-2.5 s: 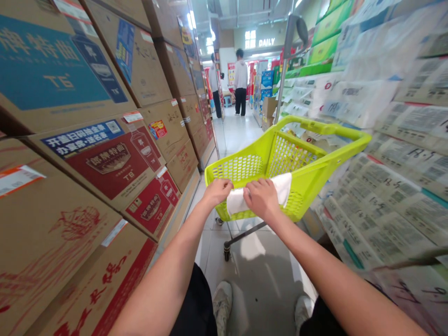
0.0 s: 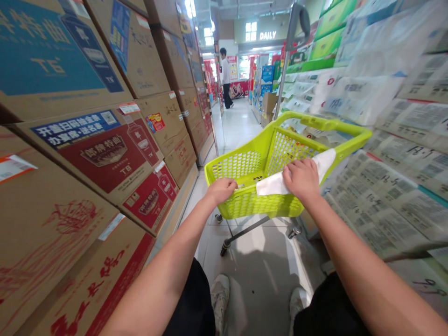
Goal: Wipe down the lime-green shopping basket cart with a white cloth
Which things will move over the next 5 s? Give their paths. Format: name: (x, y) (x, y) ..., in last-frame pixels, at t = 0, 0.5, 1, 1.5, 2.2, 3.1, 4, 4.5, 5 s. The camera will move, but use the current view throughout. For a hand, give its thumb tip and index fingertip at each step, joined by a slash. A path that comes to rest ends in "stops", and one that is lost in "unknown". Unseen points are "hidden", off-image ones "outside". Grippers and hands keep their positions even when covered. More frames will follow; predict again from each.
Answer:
lime-green shopping cart: (283, 165) (282, 166) (282, 166) (264, 166) (244, 170) (233, 167) (234, 168) (235, 168) (239, 165)
white cloth: (297, 175) (293, 176) (260, 191) (275, 182) (275, 169) (285, 174) (292, 176) (287, 171) (260, 191)
left hand: (234, 184)/(236, 189) (232, 184)/(235, 190) (233, 182)/(232, 190) (263, 198)/(259, 193) (232, 187)/(220, 166) (249, 189)/(228, 175) (246, 188)/(243, 178) (257, 190)/(251, 177) (257, 184)/(261, 183)
right hand: (281, 170)/(282, 173) (278, 171)/(279, 176) (247, 193)/(247, 188) (264, 181)/(261, 179) (285, 180)/(288, 175) (271, 191)/(273, 184) (281, 213)/(286, 214) (273, 176)/(266, 175) (250, 201)/(247, 171)

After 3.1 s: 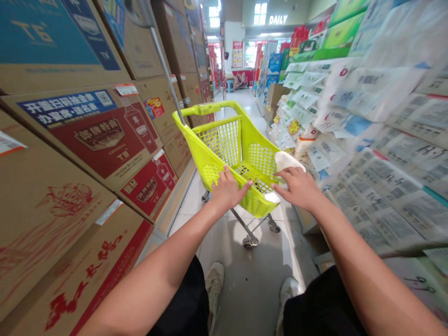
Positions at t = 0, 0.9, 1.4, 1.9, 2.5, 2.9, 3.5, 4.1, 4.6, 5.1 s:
lime-green shopping cart: (234, 159) (235, 160) (236, 159) (241, 157) (242, 158) (241, 158) (243, 158) (244, 159) (250, 163) (249, 161)
white cloth: (287, 168) (295, 170) (291, 164) (261, 184) (260, 175) (288, 177) (272, 195) (269, 196) (273, 192) (287, 187)
left hand: (250, 181)/(228, 167) (246, 180)/(244, 170) (258, 183)/(252, 169) (258, 177)/(262, 177) (246, 165)/(254, 165) (243, 170)/(245, 169) (231, 170)/(235, 162) (228, 166)/(233, 163) (237, 166)/(236, 166) (233, 157)/(229, 164)
right hand: (272, 185)/(274, 178) (281, 207)/(285, 208) (276, 169)/(269, 167) (251, 193)/(249, 162) (270, 187)/(267, 177) (304, 174)/(300, 174) (306, 203)/(307, 205) (257, 185)/(269, 189) (254, 180)/(262, 181) (275, 180)/(283, 181)

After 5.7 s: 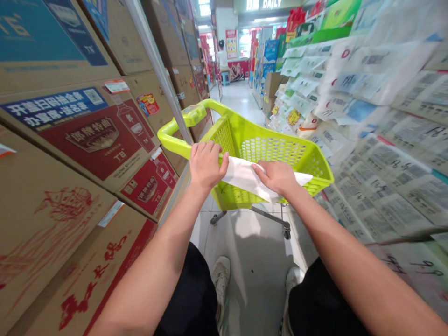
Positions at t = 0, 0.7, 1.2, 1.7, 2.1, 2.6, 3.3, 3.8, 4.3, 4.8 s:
white cloth: (265, 179) (269, 178) (276, 179) (265, 175) (282, 176) (257, 175) (267, 175) (270, 181) (260, 175) (268, 181)
left hand: (228, 154)/(223, 155) (236, 154)/(230, 146) (224, 154)/(220, 140) (235, 159)/(233, 148) (225, 155)/(225, 145) (227, 155)/(225, 147) (233, 159)/(230, 150) (219, 153)/(219, 157) (231, 155)/(229, 158) (220, 153)/(220, 156)
right hand: (252, 167)/(260, 171) (251, 163)/(258, 167) (268, 167)/(275, 172) (239, 169)/(244, 162) (276, 163)/(283, 171) (241, 169)/(242, 159) (248, 173)/(250, 161) (268, 169)/(276, 175) (237, 174)/(247, 166) (264, 174)/(273, 175)

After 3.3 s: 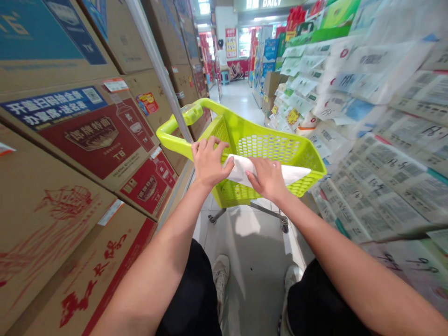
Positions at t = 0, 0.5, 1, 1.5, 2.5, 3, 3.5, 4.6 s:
white cloth: (266, 174) (269, 180) (259, 174) (267, 180) (268, 181) (258, 178) (270, 180) (274, 180)
left hand: (232, 158)/(229, 149) (218, 153)/(219, 156) (230, 154)/(228, 157) (219, 152)/(220, 155) (216, 150)/(219, 150) (228, 153)/(229, 143) (217, 149)/(220, 146) (221, 149)/(219, 140)
right hand: (247, 172)/(249, 160) (267, 168)/(275, 174) (236, 173)/(246, 165) (263, 173)/(272, 174) (266, 174)/(273, 174) (246, 166)/(252, 168) (269, 173)/(275, 174) (269, 174)/(278, 175)

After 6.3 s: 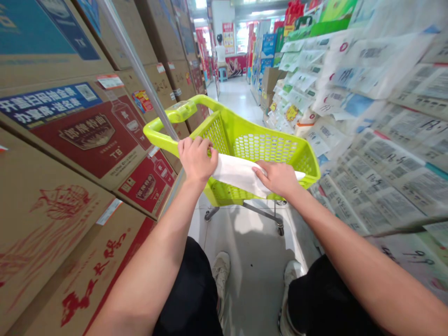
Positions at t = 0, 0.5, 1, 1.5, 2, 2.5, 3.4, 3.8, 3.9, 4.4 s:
left hand: (212, 149)/(214, 150) (228, 148)/(222, 149) (215, 148)/(215, 149) (226, 150)/(223, 150) (210, 148)/(212, 148) (225, 150)/(223, 149) (216, 147)/(218, 148) (204, 147)/(210, 145) (204, 147)/(210, 146) (211, 151)/(219, 150)
right hand: (255, 169)/(259, 169) (244, 165)/(250, 167) (255, 170)/(261, 171) (243, 165)/(252, 166) (256, 172)/(262, 172) (237, 163)/(246, 155) (242, 167)/(255, 168) (251, 168)/(263, 171) (259, 169)/(271, 172) (236, 165)/(250, 168)

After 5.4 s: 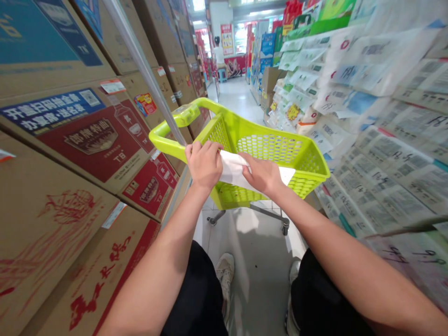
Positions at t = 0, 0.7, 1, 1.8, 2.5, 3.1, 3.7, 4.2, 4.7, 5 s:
white cloth: (252, 174) (275, 178) (267, 176) (261, 176) (273, 179) (266, 178) (273, 175) (291, 178) (264, 172) (285, 177)
left hand: (217, 153)/(224, 152) (220, 152)/(226, 154) (223, 153)/(230, 155) (226, 152)/(230, 156) (218, 151)/(221, 155) (220, 148)/(217, 145) (235, 153)/(232, 151) (229, 148)/(228, 151) (233, 152)/(231, 153) (228, 151)/(227, 154)
right hand: (243, 166)/(242, 156) (250, 176)/(253, 165) (243, 173)/(247, 162) (248, 169)/(259, 164) (265, 167)/(273, 170) (264, 169)/(272, 169) (248, 166)/(257, 165) (270, 171)/(279, 168) (247, 167)/(254, 163) (273, 168)/(283, 169)

